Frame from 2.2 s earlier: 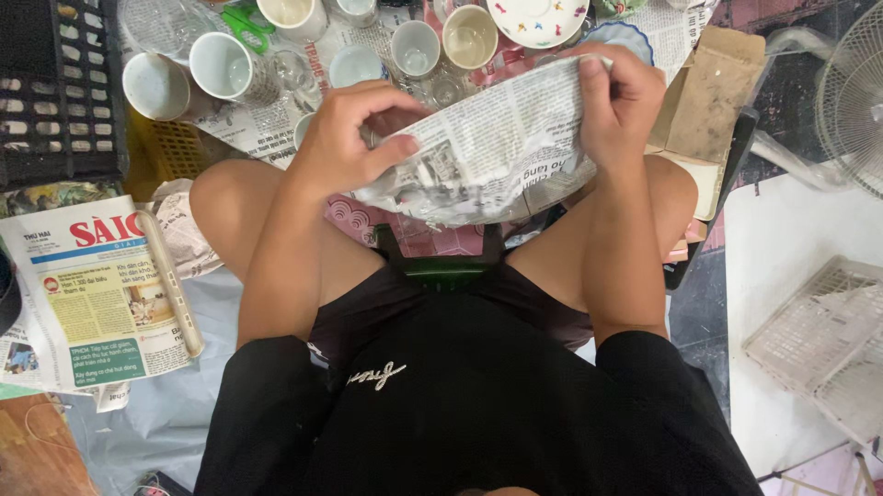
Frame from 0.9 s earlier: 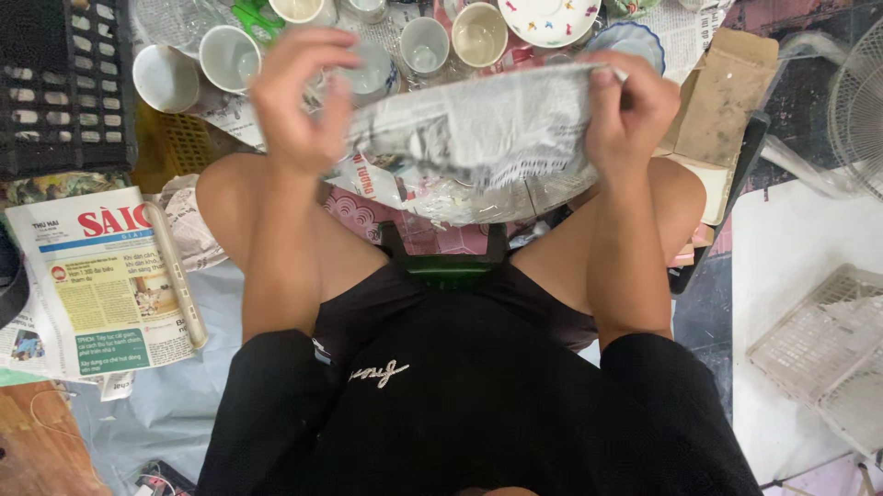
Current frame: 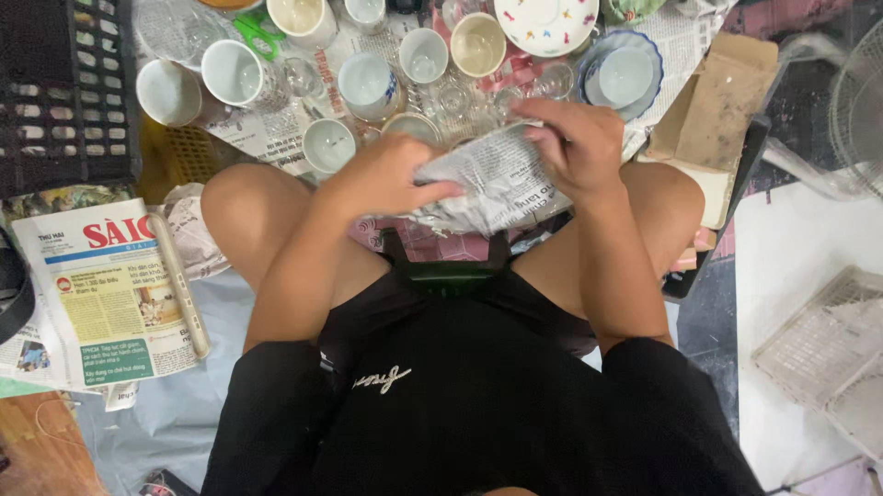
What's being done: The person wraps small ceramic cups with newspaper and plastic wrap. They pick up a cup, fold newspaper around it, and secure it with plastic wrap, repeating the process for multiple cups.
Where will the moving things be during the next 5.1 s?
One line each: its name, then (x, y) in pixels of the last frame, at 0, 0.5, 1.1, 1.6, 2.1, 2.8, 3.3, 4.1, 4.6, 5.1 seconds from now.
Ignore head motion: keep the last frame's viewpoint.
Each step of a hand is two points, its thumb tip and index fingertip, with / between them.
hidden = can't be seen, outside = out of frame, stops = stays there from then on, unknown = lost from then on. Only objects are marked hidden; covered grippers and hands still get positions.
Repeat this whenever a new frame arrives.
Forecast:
newspaper sheet: (486, 179) (474, 112) (463, 128) (470, 160) (469, 190) (455, 158) (469, 121) (468, 132) (457, 138) (460, 144)
left hand: (455, 194)/(433, 177) (443, 134)/(437, 124) (427, 119)/(428, 103) (403, 137)/(434, 145) (445, 152)/(446, 139) (438, 140)/(441, 115) (436, 124)/(428, 71) (417, 123)/(431, 125) (405, 145)/(418, 130) (446, 122)/(442, 122)
right hand: (524, 126)/(526, 102) (529, 91)/(558, 46) (491, 115)/(494, 97) (502, 110)/(502, 112) (504, 134)/(484, 145) (483, 132)/(486, 120) (509, 88)/(514, 74) (506, 120)/(501, 113) (495, 116)/(492, 86) (492, 102)/(492, 115)

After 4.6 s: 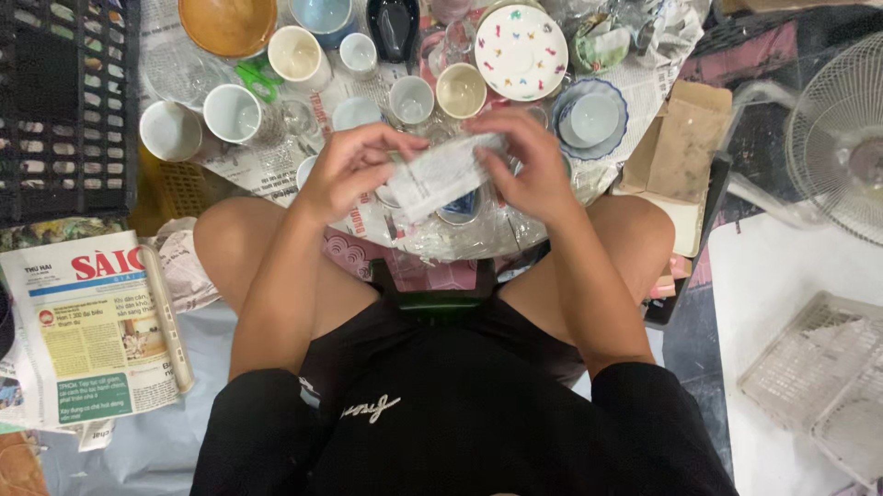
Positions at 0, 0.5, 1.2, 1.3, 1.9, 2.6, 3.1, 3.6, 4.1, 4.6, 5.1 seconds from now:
newspaper sheet: (444, 174) (448, 179) (430, 132) (423, 135) (428, 164) (446, 146) (444, 153) (450, 159) (442, 165) (449, 161) (447, 153)
left hand: (396, 181)/(409, 167) (434, 159)/(431, 159) (423, 147)/(422, 130) (417, 151)/(416, 128) (406, 159)/(423, 162) (424, 150)/(424, 128) (418, 149)/(416, 133) (428, 161)/(442, 142) (413, 160)/(434, 172) (422, 164)/(440, 162) (439, 156)/(437, 142)
right hand: (478, 154)/(475, 128) (476, 141)/(477, 153) (470, 143)/(476, 91) (450, 149)/(447, 124) (459, 138)/(444, 124) (455, 148)/(448, 120) (456, 156)/(445, 139) (463, 161)/(455, 146) (469, 183)/(452, 174) (457, 164)/(451, 137) (455, 160)/(452, 137)

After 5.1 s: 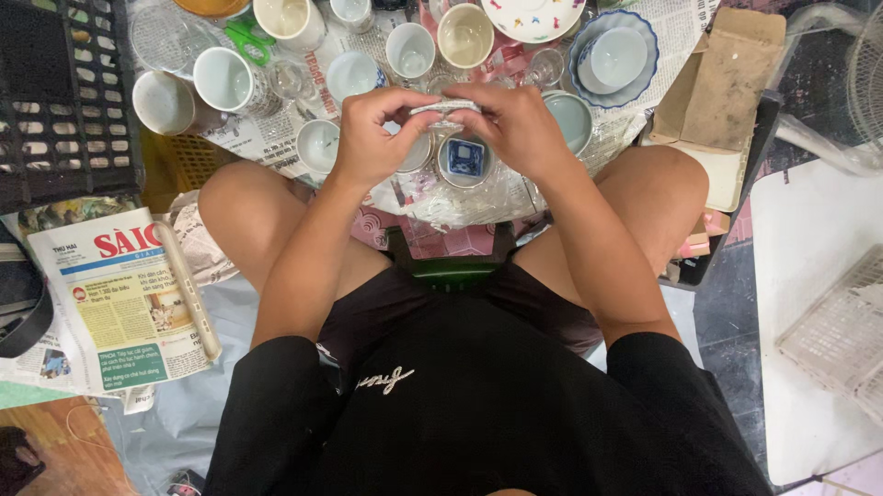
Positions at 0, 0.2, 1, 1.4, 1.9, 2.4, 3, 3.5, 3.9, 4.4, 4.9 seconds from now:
newspaper sheet: (443, 110) (442, 114) (306, 177) outside hidden hidden hidden hidden hidden hidden hidden
cup wrapped in blue-lettered newspaper: hidden hidden outside outside outside outside outside outside outside outside (392, 102)
left hand: (434, 113)/(432, 98) (433, 115)/(432, 100) (279, 183)/(266, 167) outside outside outside (489, 115)/(525, 67) (525, 130)/(558, 78) (516, 116)/(540, 64) (452, 122)/(434, 34) (374, 85)/(406, 72)
right hand: (451, 118)/(447, 91) (452, 118)/(449, 107) (411, 220)/(390, 163) (307, 284)/(255, 231) (280, 287)/(226, 241) (312, 247)/(271, 197) outside outside outside outside (431, 141)/(412, 102)

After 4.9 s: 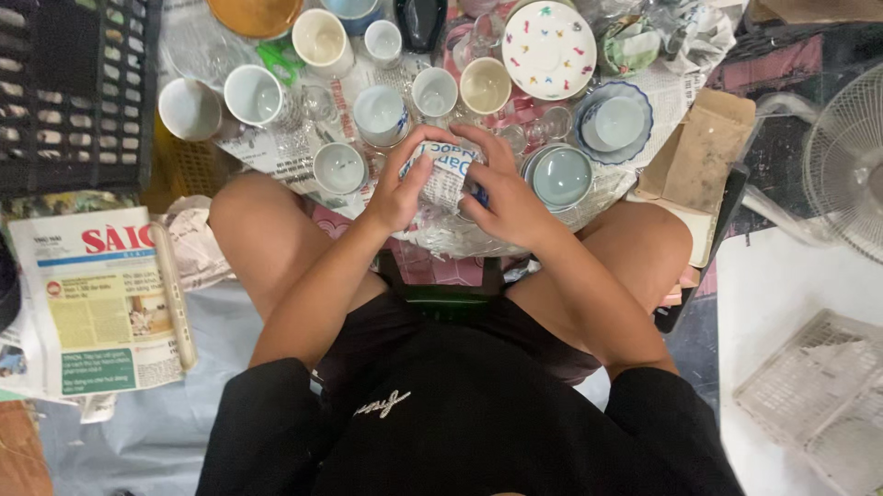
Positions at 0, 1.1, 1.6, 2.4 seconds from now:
cup wrapped in blue-lettered newspaper: (444, 169) (438, 177) (454, 173) (464, 164)
left hand: (428, 153)/(450, 143) (421, 162)/(447, 142) (455, 196)/(444, 122) (461, 188)/(453, 136)
right hand: (464, 199)/(452, 167) (468, 202)/(478, 168) (479, 180)/(475, 161) (494, 172)/(484, 143)

